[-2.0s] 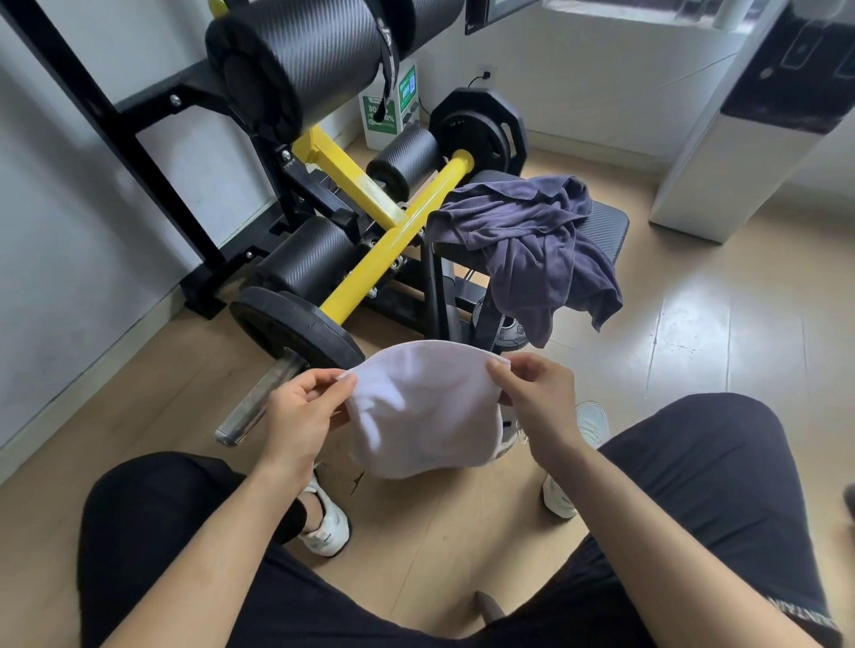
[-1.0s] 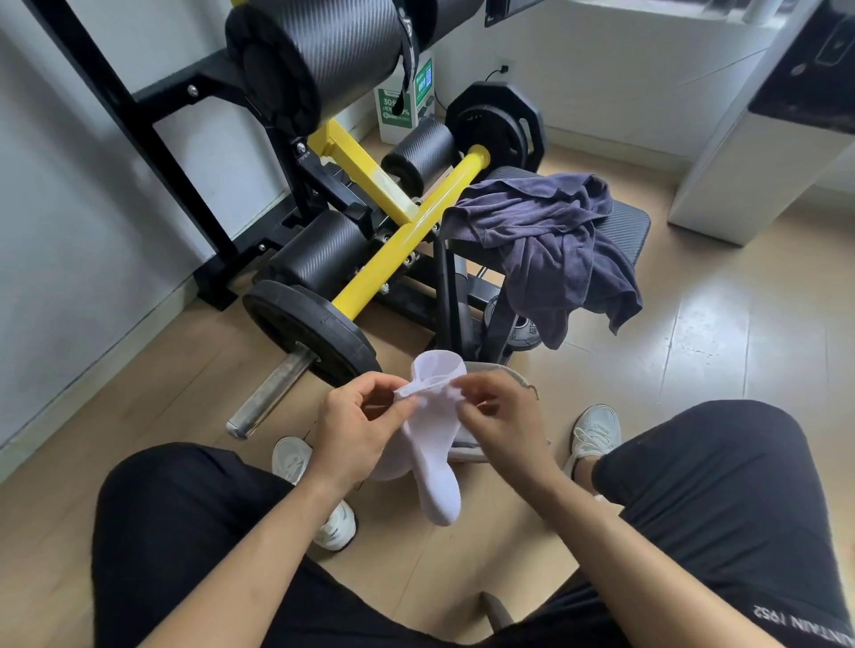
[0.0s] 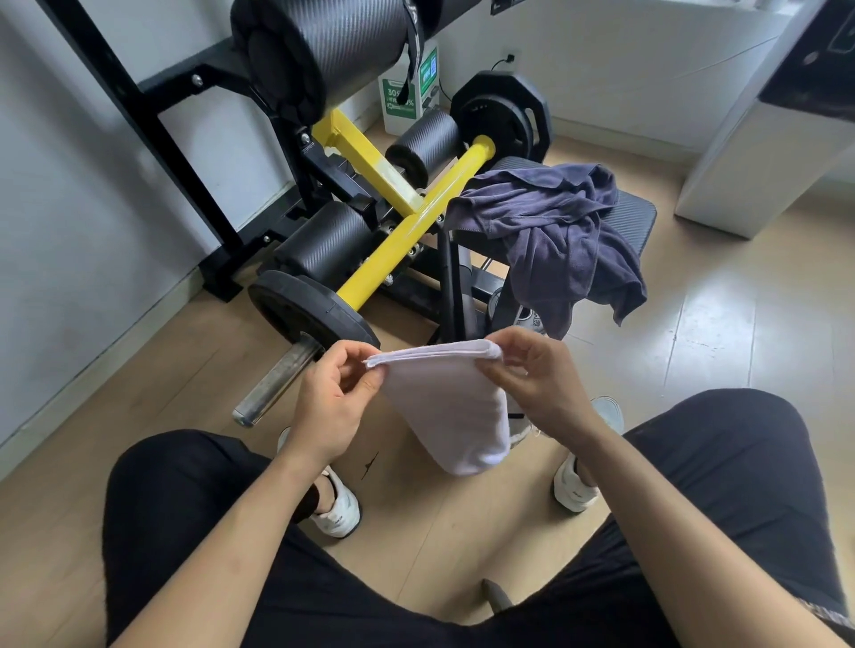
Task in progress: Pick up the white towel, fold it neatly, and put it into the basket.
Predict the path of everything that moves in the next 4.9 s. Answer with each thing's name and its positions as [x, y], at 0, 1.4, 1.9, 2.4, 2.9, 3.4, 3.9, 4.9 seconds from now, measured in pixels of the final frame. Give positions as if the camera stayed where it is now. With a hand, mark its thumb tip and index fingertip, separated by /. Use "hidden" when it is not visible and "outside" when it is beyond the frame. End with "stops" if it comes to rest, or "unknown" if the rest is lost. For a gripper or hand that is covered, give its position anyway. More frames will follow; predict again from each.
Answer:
white towel: [448, 404] [397, 395] [400, 391] [415, 390] [428, 395] [430, 393] [429, 387] [435, 394]
left hand: [381, 369]/[381, 361] [321, 328]/[326, 349] [294, 343]/[301, 364] [318, 347]/[320, 359] [377, 365]/[371, 365] [436, 393]/[423, 373] [406, 363]/[402, 345] [414, 412]/[418, 353]
right hand: [478, 362]/[479, 357] [488, 435]/[496, 424] [504, 376]/[514, 373] [525, 367]/[516, 368] [495, 369]/[488, 364] [452, 388]/[441, 360] [463, 394]/[489, 330] [456, 416]/[461, 345]

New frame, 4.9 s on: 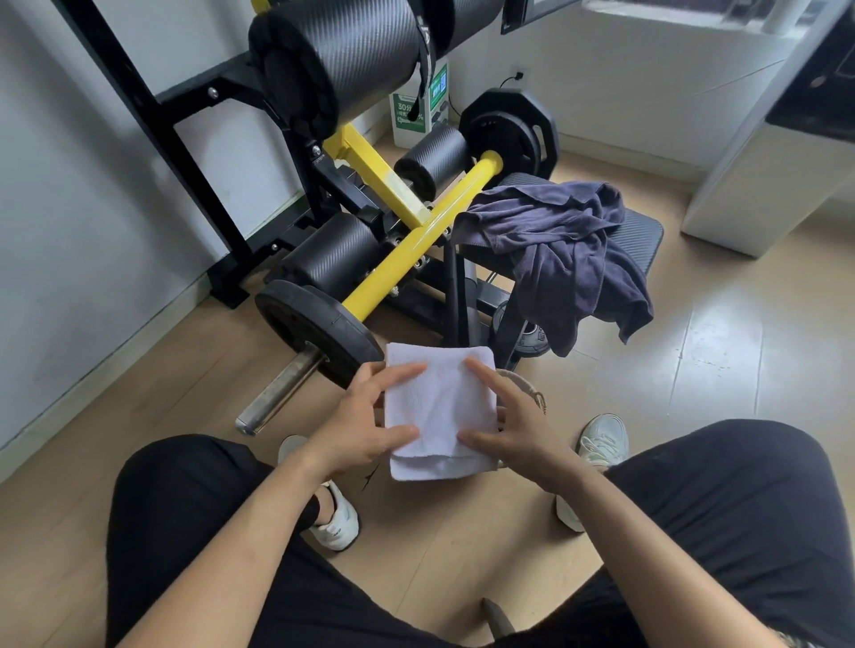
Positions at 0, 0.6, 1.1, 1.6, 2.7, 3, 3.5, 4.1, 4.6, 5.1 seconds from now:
white towel: [440, 410] [430, 414] [432, 412] [453, 423] [511, 419] [505, 421] stops
dark purple towel: [532, 218] [532, 218] [532, 218] [532, 218] [532, 218] [532, 218] [532, 218] [532, 218] [532, 218] [540, 200]
left hand: [418, 427]/[423, 368] [423, 434]/[417, 359] [431, 421]/[418, 362] [460, 446]/[448, 380] [502, 428]/[510, 396] [492, 432]/[493, 400] [510, 439]/[508, 404] [478, 406]/[477, 390] [517, 275]/[513, 268] [498, 208]/[497, 217]
right hand: [460, 433]/[467, 361] [465, 436]/[447, 393] [436, 440]/[430, 389] [446, 445]/[455, 388] [534, 425]/[532, 390] [533, 428]/[526, 388] [528, 422]/[524, 388] [536, 400]/[543, 380] [586, 275]/[596, 260] [573, 285]/[580, 255]

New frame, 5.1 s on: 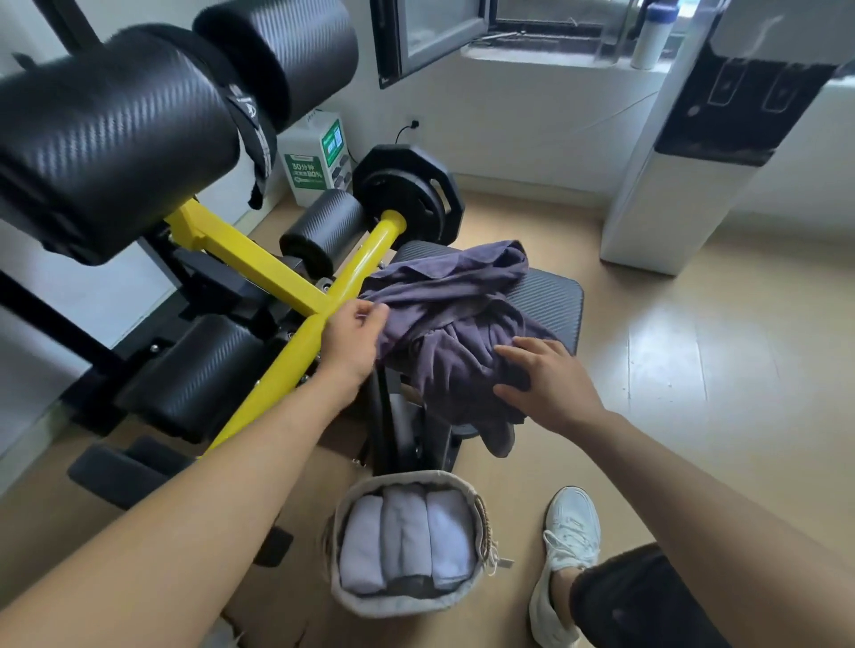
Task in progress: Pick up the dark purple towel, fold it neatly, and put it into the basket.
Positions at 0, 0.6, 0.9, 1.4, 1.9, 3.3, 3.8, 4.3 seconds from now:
dark purple towel: [434, 287] [294, 413] [238, 588] outside outside outside outside outside
left hand: [383, 306]/[383, 317] [183, 409]/[201, 409] [196, 490]/[218, 493] outside [96, 646]/outside [122, 647]/outside outside outside
right hand: [493, 386]/[496, 343] [497, 390]/[496, 348] [355, 486]/[354, 420] outside/[270, 641] outside [426, 627]/[418, 622] [388, 638]/outside outside

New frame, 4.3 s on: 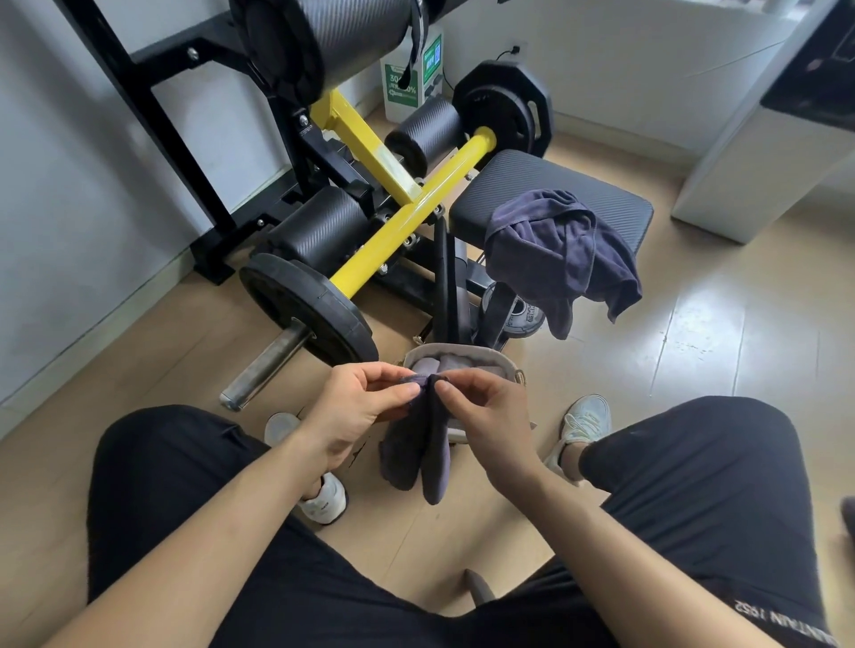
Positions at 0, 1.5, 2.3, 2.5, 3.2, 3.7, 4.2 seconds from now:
dark purple towel: [418, 438] [392, 432] [406, 440] [404, 440] [408, 422] [389, 395] [396, 393]
left hand: [415, 391]/[419, 380] [378, 374]/[390, 371] [376, 371]/[387, 365] [378, 378]/[389, 372] [347, 366]/[358, 361] [280, 341]/[292, 336] [284, 336]/[295, 329]
right hand: [443, 384]/[436, 380] [399, 398]/[394, 387] [413, 396]/[406, 389] [428, 402]/[421, 402] [474, 420]/[482, 409] [491, 400]/[505, 396] [501, 359]/[487, 363]

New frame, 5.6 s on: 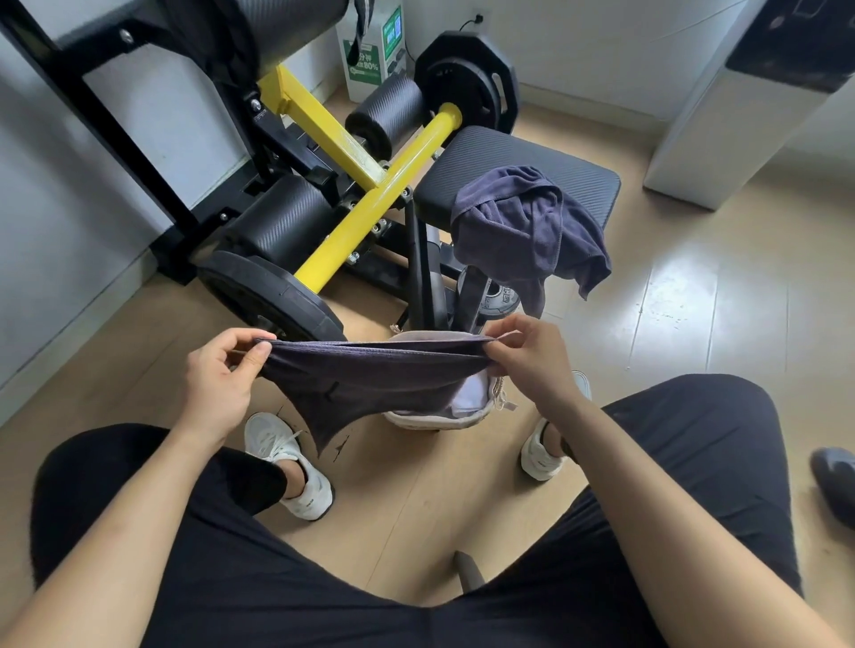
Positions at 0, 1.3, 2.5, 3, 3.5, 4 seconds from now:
dark purple towel: [370, 378] [367, 357] [397, 406] [397, 370] [394, 396] [398, 377]
left hand: [264, 344]/[274, 339] [242, 325]/[254, 318] [381, 369]/[381, 355] [369, 362]/[366, 346] [333, 354]/[335, 339] [361, 384]/[360, 339]
right hand: [491, 347]/[488, 341] [495, 324]/[490, 319] [399, 365]/[396, 359] [427, 358]/[415, 338] [436, 350]/[438, 341] [422, 343]/[421, 336]

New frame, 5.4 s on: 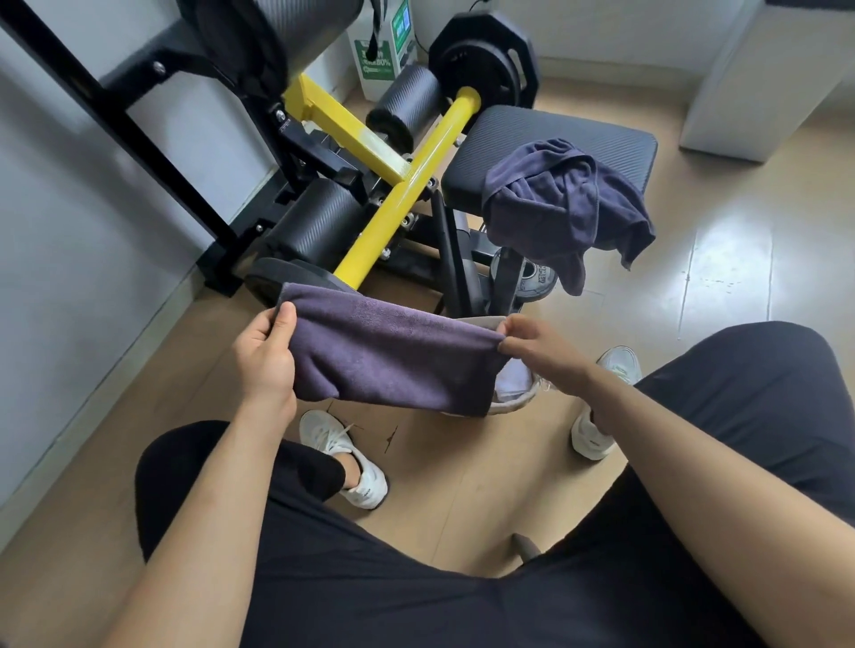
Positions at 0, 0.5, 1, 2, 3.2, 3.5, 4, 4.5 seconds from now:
dark purple towel: [393, 353] [391, 351] [403, 351] [429, 353] [397, 332] [397, 339] [414, 342] [427, 336]
left hand: [287, 303]/[301, 305] [275, 316]/[282, 318] [297, 319]/[307, 327] [439, 344]/[414, 330] [342, 320]/[361, 308] [346, 320]/[362, 309] [360, 317]/[375, 302] [413, 347]/[357, 288]
right hand: [504, 350]/[500, 345] [510, 328]/[507, 314] [519, 320]/[512, 316] [458, 359]/[433, 328] [464, 346]/[471, 338] [483, 358]/[474, 354] [452, 363]/[433, 304] [459, 362]/[449, 312]

